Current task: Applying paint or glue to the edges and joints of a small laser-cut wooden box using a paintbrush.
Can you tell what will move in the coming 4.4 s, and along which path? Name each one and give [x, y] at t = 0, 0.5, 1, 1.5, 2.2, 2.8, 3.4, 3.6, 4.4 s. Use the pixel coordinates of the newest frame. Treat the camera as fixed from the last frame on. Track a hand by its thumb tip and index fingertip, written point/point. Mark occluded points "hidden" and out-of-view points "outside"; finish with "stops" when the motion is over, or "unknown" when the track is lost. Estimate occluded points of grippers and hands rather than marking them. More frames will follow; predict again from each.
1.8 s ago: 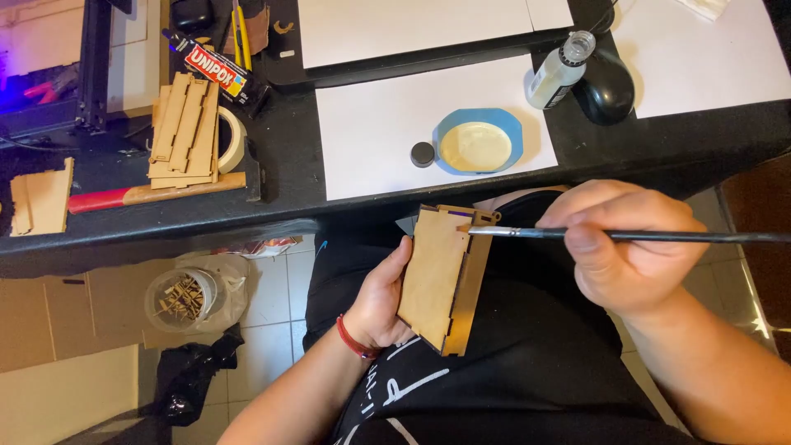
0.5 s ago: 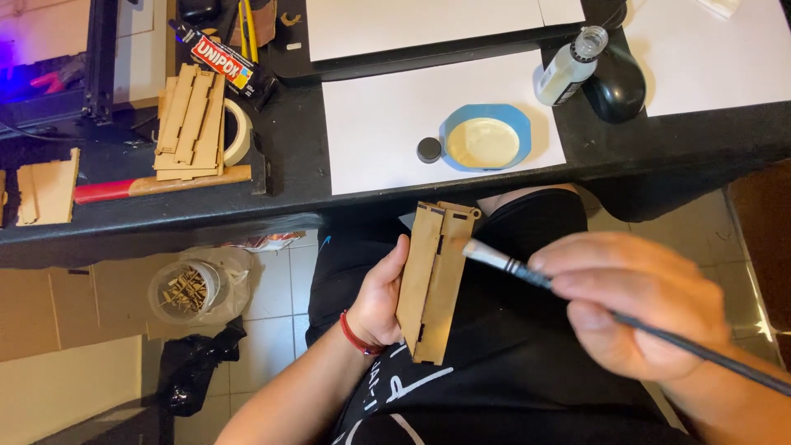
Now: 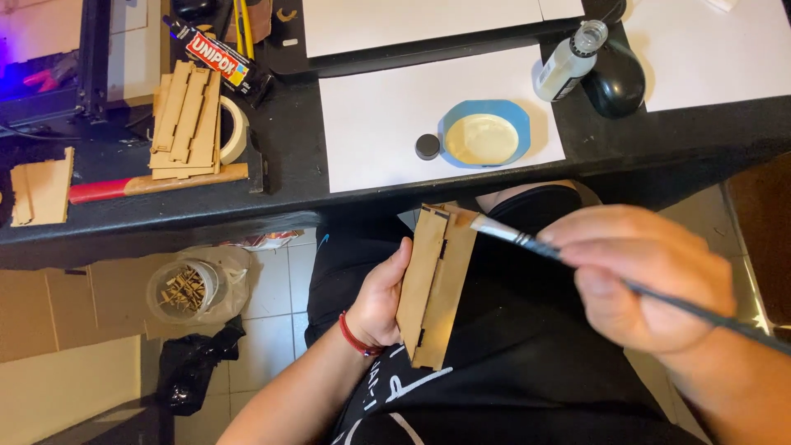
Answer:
small laser-cut wooden box: [436, 284] [439, 286] [444, 286] [450, 277] [454, 275] [456, 274] [456, 274] [458, 271] [453, 278]
black-handled paintbrush: [630, 286] [583, 378] [584, 389] [585, 373] [554, 405] [575, 395] [574, 414] [557, 419] [571, 398]
left hand: [405, 245]/[456, 260] [406, 246]/[459, 259] [409, 246]/[458, 257] [410, 241]/[461, 253] [412, 239]/[460, 250] [411, 241]/[460, 247] [411, 241]/[459, 244] [412, 241]/[459, 244] [412, 242]/[464, 252]
right hand: [584, 273]/[566, 255] [549, 379]/[530, 353] [554, 398]/[538, 372] [579, 399]/[573, 377] [540, 418]/[529, 398] [576, 416]/[560, 385] [551, 443]/[547, 409] outside/[535, 419] [554, 407]/[554, 398]

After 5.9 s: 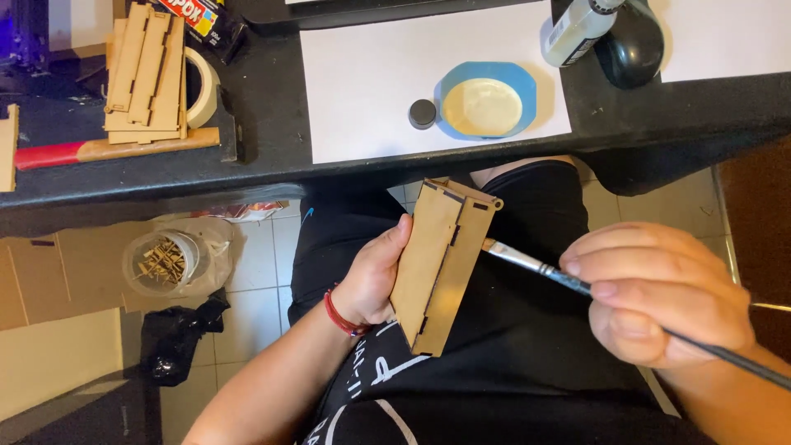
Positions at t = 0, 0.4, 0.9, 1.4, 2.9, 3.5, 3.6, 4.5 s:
small laser-cut wooden box: [442, 266] [456, 265] [457, 263] [447, 259] [446, 259] [451, 257] [453, 256] [457, 258]
black-handled paintbrush: [643, 316] [643, 294] [666, 287] [637, 316] [623, 315] [630, 321] [633, 315] [595, 270]
right hand: [622, 314]/[602, 289] [642, 293]/[614, 270] [706, 327]/[669, 279] [605, 316]/[594, 292] [589, 310]/[577, 280] [624, 329]/[592, 291] [636, 328]/[608, 286] [594, 315]/[578, 283]

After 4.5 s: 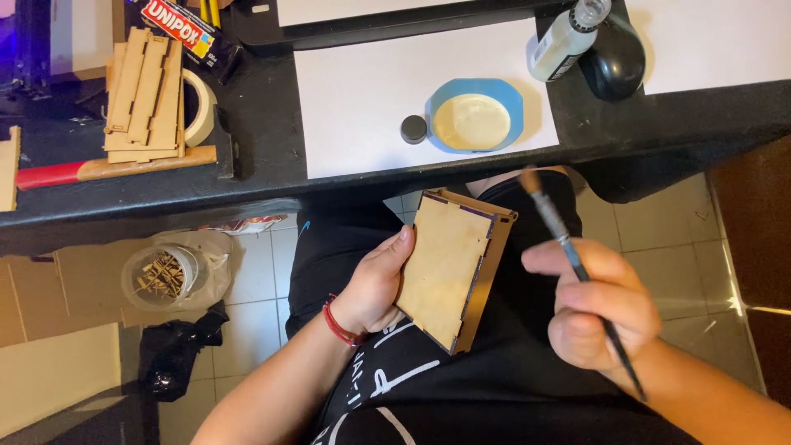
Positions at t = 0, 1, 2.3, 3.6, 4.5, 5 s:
small laser-cut wooden box: [452, 269] [442, 253] [458, 260] [406, 233] [375, 241] [363, 249]
black-handled paintbrush: [583, 282] [562, 251] [564, 268] [515, 263] [522, 188] [420, 148]
black bottle cap: [414, 129] [414, 129] [414, 129] [414, 129] [414, 129] [468, 89]
left hand: [408, 233]/[442, 230] [376, 236]/[411, 195] [470, 319]/[397, 191] [392, 250]/[401, 186] [350, 265]/[377, 187] [345, 289]/[345, 187]
right hand: [583, 326]/[568, 294] [533, 270]/[541, 241] [537, 296]/[547, 266] [475, 270]/[483, 253] [477, 193]/[505, 185] [426, 147]/[417, 149]

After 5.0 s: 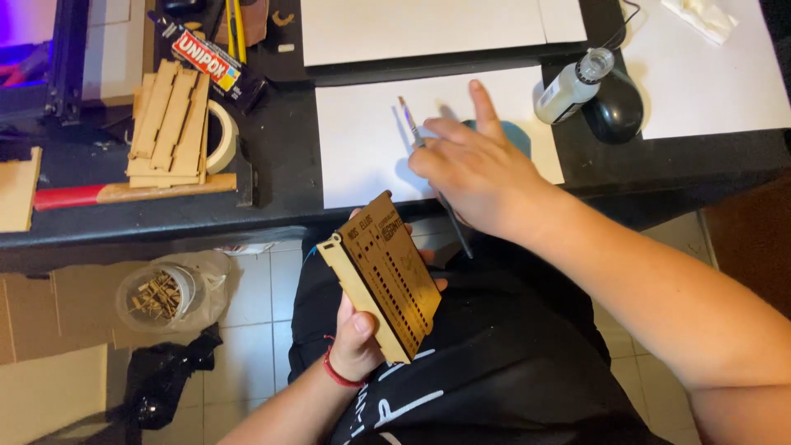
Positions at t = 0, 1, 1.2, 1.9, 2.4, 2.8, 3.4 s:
small laser-cut wooden box: [382, 277] [389, 278] [402, 278] [395, 285] [397, 283] stops
black-handled paintbrush: [435, 180] [681, 37] [639, 63] [626, 73] [615, 81] [616, 86] [617, 89]
black bottle cap: [482, 127] [625, 32] [599, 57] [590, 68] [589, 64] [596, 76] [590, 78]
small translucent plastic bottle: [571, 89] [571, 89] [571, 89] [571, 89] [567, 95] [563, 107] [563, 107]
left hand: [367, 317]/[364, 217] [379, 307]/[387, 222] [390, 308]/[399, 222] [387, 322]/[391, 232] [386, 314]/[392, 231] [389, 314]/[393, 230] [392, 310]/[396, 229]
right hand: [441, 180]/[431, 182] [635, 52]/[652, 28] [616, 66]/[623, 52] [604, 72]/[609, 71] [583, 72]/[603, 75] [580, 72]/[606, 80] [598, 82]/[611, 80]

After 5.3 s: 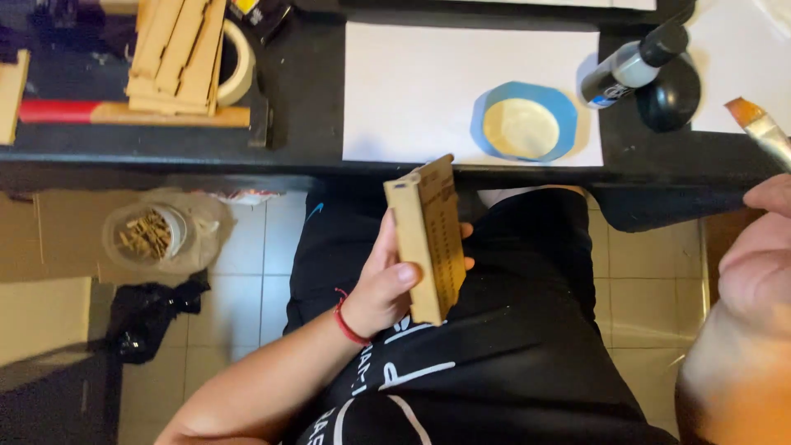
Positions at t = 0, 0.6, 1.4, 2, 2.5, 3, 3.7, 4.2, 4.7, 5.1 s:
small laser-cut wooden box: [428, 239] [436, 240] [460, 266] [473, 269] [473, 265] [445, 219] [508, 210] [476, 243] [428, 298] [407, 285]
black-handled paintbrush: [776, 146] [719, 223] [581, 381] [618, 372] [656, 330] [683, 264] [655, 277] [605, 318] [680, 299] [686, 238]
left hand: [415, 271]/[425, 189] [415, 278]/[417, 177] [410, 264]/[437, 178] [442, 271]/[433, 184] [435, 258]/[434, 183] [421, 238]/[373, 166] [450, 262]/[422, 176] [468, 268]/[409, 163] [460, 294]/[477, 220] [420, 253]/[464, 213]
right hand: outside/[749, 200] [742, 264]/[710, 215] [604, 440]/[554, 370] [595, 391]/[566, 353] [610, 369]/[601, 359] [696, 299]/[668, 274] [569, 274]/[643, 258] [523, 305]/[592, 346] [649, 349]/[670, 331] [668, 244]/[632, 199]

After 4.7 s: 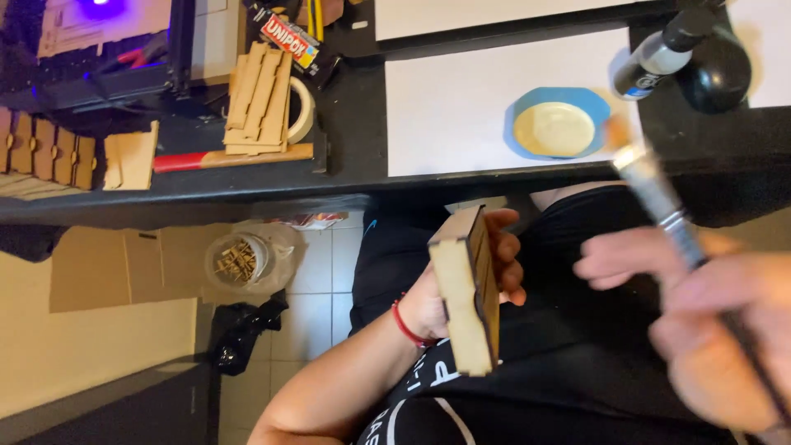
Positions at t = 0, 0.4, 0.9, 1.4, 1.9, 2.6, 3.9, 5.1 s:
small laser-cut wooden box: [467, 290] [448, 280] [438, 271] [442, 272] [482, 265] [495, 269] [486, 256] [483, 257]
black-handled paintbrush: [702, 269] [718, 213] [672, 110] [758, 93] [686, 250] [644, 331] [647, 383] [633, 397]
left hand: [495, 284]/[510, 217] [456, 249]/[499, 212] [446, 224]/[488, 213] [449, 228]/[490, 216] [455, 236]/[494, 225] [460, 242]/[491, 221] [455, 238]/[470, 209] [452, 237]/[472, 210]
right hand: [677, 321]/[693, 300] [696, 220]/[659, 181] [617, 118]/[614, 114] [720, 81]/[709, 101] [699, 252]/[698, 225] [629, 339]/[628, 311] [622, 380]/[645, 376] [617, 401]/[639, 392]

